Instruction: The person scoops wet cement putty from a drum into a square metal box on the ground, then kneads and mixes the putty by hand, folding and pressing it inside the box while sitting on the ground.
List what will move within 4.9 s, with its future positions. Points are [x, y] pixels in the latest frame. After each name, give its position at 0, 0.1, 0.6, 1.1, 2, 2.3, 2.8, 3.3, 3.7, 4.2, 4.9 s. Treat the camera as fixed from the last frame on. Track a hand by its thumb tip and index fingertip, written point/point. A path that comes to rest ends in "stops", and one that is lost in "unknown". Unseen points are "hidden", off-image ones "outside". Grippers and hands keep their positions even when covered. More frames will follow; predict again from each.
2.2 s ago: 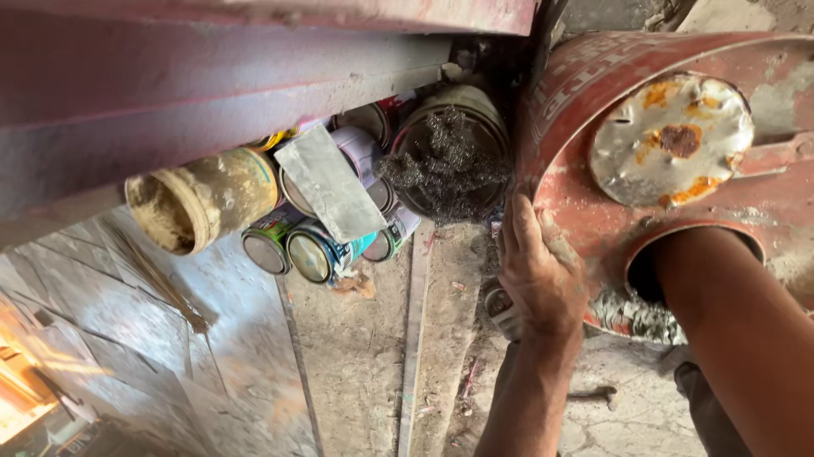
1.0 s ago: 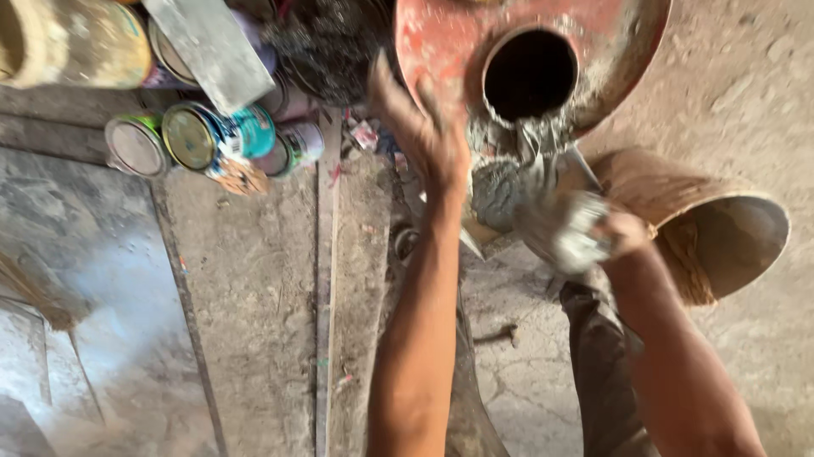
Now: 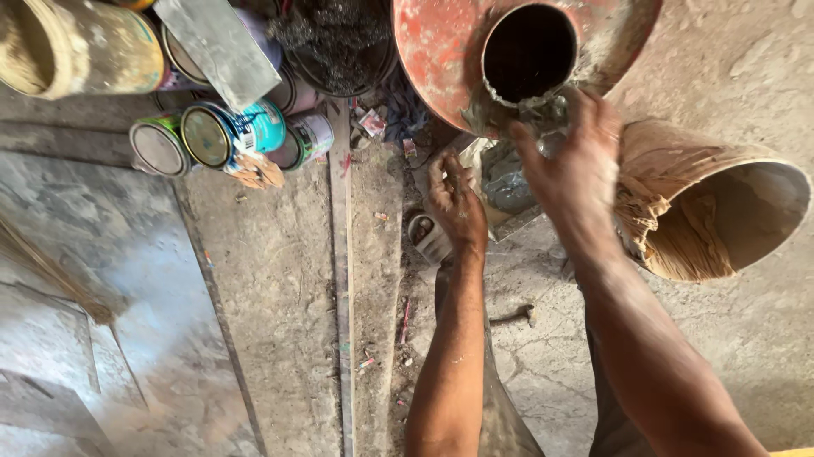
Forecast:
left hand: [451, 163]/[455, 153] [446, 160]/[450, 148] [433, 170]/[438, 158] [458, 166]/[459, 157] [420, 63]/[393, 59] [447, 41]/[390, 37] [432, 54]/[386, 52] [417, 52]/[384, 35] [448, 46]/[412, 35] [433, 39]/[409, 25] [461, 50]/[417, 29]
right hand: [523, 133]/[564, 100] [510, 119]/[547, 84] [541, 156]/[537, 148] [521, 188]/[521, 186] [541, 183]/[548, 167] [513, 168]/[524, 159] [562, 143]/[549, 146] [541, 66]/[532, 56] [483, 6]/outside [492, 68]/[487, 51] [508, 47]/[498, 32]

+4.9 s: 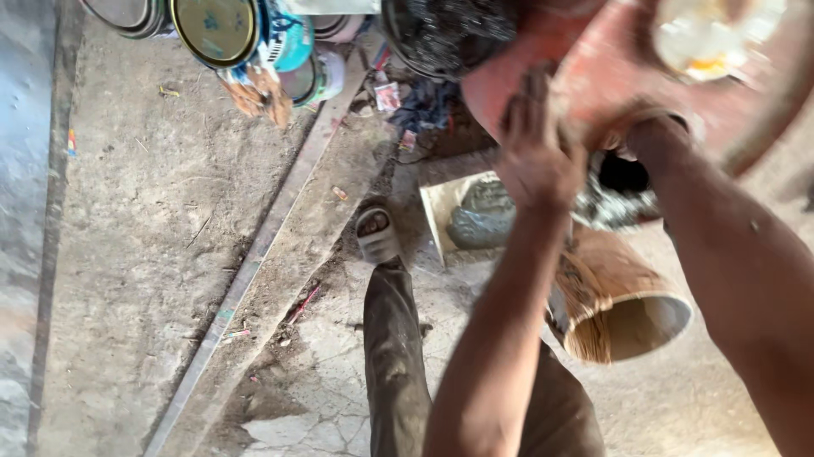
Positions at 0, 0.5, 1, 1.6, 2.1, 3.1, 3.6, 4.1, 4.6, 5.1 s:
grey cement putty: [483, 216] [483, 216] [505, 215] stops
left hand: [558, 114]/[534, 69] [520, 99]/[511, 75] [478, 183]/[472, 156] [538, 164]/[511, 142] [539, 156]/[517, 139] [538, 159]/[518, 143] [537, 161]/[513, 158] [542, 164]/[520, 161] [538, 123]/[514, 97] [565, 109]/[554, 78]
right hand: [580, 130]/[576, 110] [726, 230]/[702, 209] [479, 253]/[475, 227] [595, 231]/[622, 217] [590, 193]/[606, 174] [531, 271]/[534, 264] [588, 204]/[610, 201] [577, 246]/[572, 235] [627, 216]/[619, 210] [595, 70]/[590, 56]

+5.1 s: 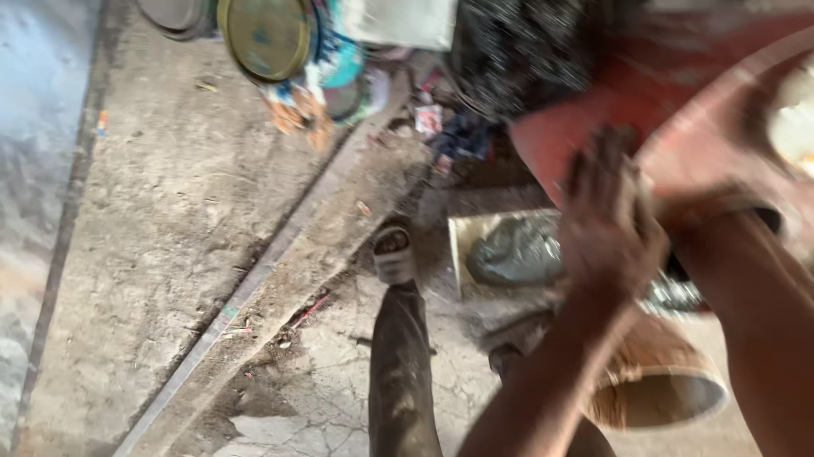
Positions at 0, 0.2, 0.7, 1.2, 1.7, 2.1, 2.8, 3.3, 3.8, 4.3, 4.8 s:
square metal box: [521, 254] [521, 254] [521, 254] [521, 254] [521, 254] [521, 254] [521, 254] [521, 254] [521, 254] [524, 249] [521, 233]
grey cement putty: [516, 251] [516, 251] [516, 251] [516, 251] [516, 251] [516, 251] [540, 254] [528, 247] [529, 257] stops
left hand: [633, 173]/[625, 138] [643, 176]/[629, 140] [645, 182]/[636, 148] [618, 148]/[610, 115] [613, 147]/[600, 110] [599, 155]/[590, 115] [588, 118]/[554, 66] [505, 200]/[506, 162] [553, 200]/[549, 175] [519, 203]/[519, 178] [520, 177]/[513, 165]
right hand: [662, 126]/[659, 110] [653, 169]/[654, 153] [638, 180]/[644, 165] [656, 209]/[657, 195] [682, 244]/[668, 215] [659, 373]/[665, 338] [505, 295]/[512, 256] [496, 237]/[508, 229] [495, 221]/[537, 223] [504, 248]/[522, 253] [524, 280]/[517, 276]

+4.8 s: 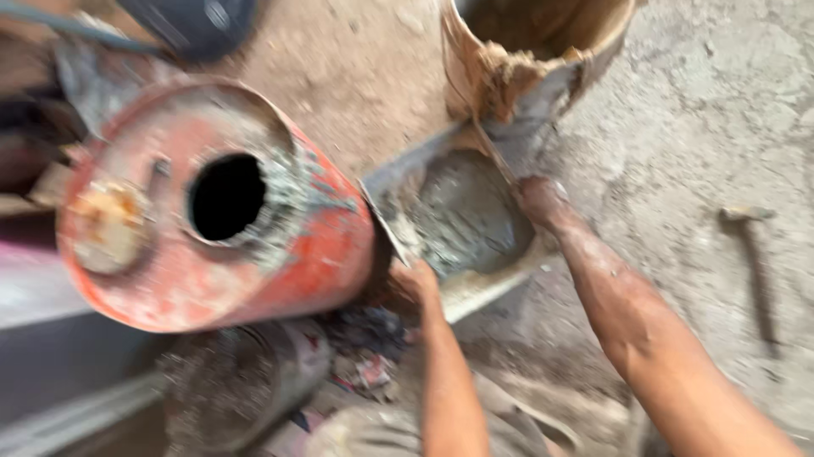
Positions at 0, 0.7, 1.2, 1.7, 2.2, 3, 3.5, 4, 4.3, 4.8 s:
square metal box: [458, 216] [632, 265] [671, 277] [678, 281] stops
grey cement putty: [464, 216] [464, 216] [464, 216] [681, 276] [680, 274] [671, 279] [671, 270] [678, 270] [689, 273] [674, 266]
left hand: [407, 249]/[405, 257] [556, 255]/[548, 245] [609, 270]/[595, 273] [590, 279]/[587, 275] [594, 278]/[588, 278] [591, 280]/[583, 279] [597, 274]/[589, 282] [598, 271]/[591, 277] [603, 269]/[596, 271] [587, 274]/[583, 287]
right hand: [505, 184]/[512, 188] [711, 273]/[722, 285] [718, 279]/[747, 259] [613, 314]/[630, 267] [667, 282]/[662, 271] [629, 332]/[632, 292] [660, 282]/[698, 229] [653, 282]/[653, 276] [672, 296]/[675, 270] [610, 303]/[632, 301]

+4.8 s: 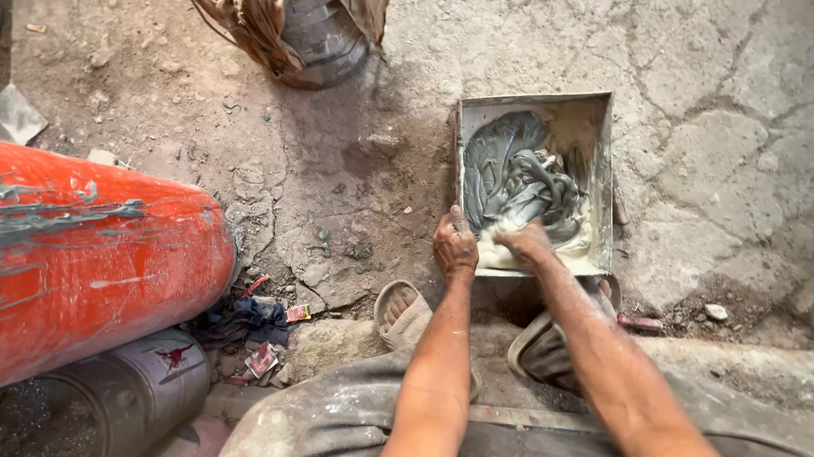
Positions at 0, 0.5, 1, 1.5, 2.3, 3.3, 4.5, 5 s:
grey cement putty: [521, 178] [519, 179] [521, 177] [521, 176] [523, 196] [532, 194] [518, 192] [517, 186]
left hand: [453, 205]/[459, 217] [459, 217]/[455, 216] [464, 205]/[457, 190] [454, 185]/[452, 188] [444, 193]/[452, 203] [446, 195]/[451, 206] [443, 190]/[448, 203] [446, 186]/[451, 198]
right hand: [477, 228]/[503, 219] [493, 191]/[517, 146] [524, 214]/[512, 196] [505, 204]/[512, 173] [476, 173]/[491, 179] [453, 155]/[469, 147] [540, 172]/[549, 166] [500, 209]/[504, 209]

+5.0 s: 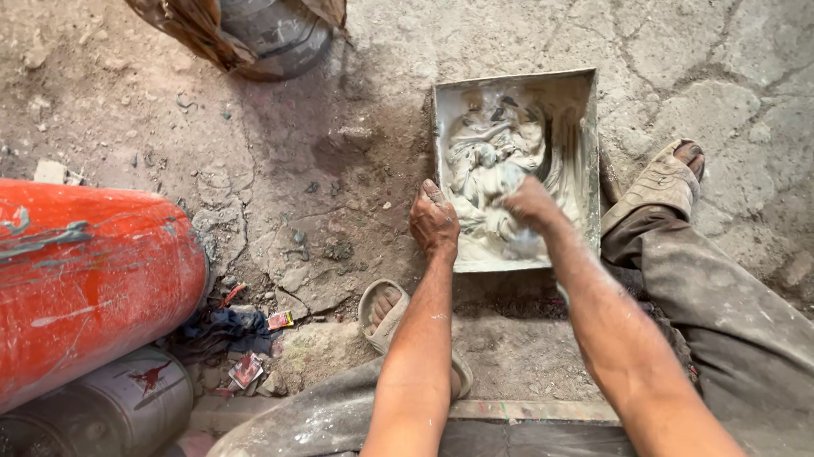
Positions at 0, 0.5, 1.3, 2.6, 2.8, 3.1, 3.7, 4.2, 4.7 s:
left hand: [428, 177]/[435, 188] [428, 177]/[439, 185] [432, 196]/[435, 196] stops
right hand: [486, 198]/[490, 197] [512, 211]/[527, 195] [501, 147]/[502, 137] [464, 221]/[473, 198] [493, 222]/[476, 214] [506, 164]/[528, 156] [481, 155]/[485, 153] [517, 179]/[528, 184] [490, 104]/[514, 110]

